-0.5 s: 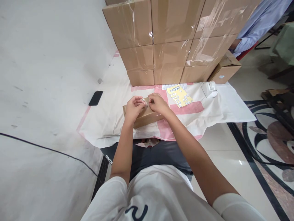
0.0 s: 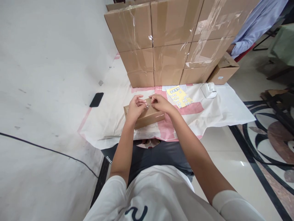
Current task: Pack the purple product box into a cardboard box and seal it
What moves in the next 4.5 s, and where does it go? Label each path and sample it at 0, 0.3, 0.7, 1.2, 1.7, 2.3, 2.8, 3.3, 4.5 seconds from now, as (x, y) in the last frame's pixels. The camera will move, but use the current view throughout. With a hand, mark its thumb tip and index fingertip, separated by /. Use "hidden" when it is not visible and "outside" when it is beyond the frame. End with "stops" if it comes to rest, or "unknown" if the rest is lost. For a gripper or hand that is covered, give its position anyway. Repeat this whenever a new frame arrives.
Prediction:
left hand: (147, 105)/(143, 98) (149, 107)/(145, 99) (148, 106)/(143, 98) (148, 109)/(145, 96) (148, 108)/(150, 100) (145, 101)/(145, 100) stops
right hand: (153, 106)/(152, 105) (153, 106)/(152, 105) (153, 105)/(152, 105) (152, 105)/(152, 105) (152, 105)/(151, 105) (151, 104)/(151, 105) (194, 101)/(192, 98) (190, 104)/(187, 105) (165, 108)/(166, 109)

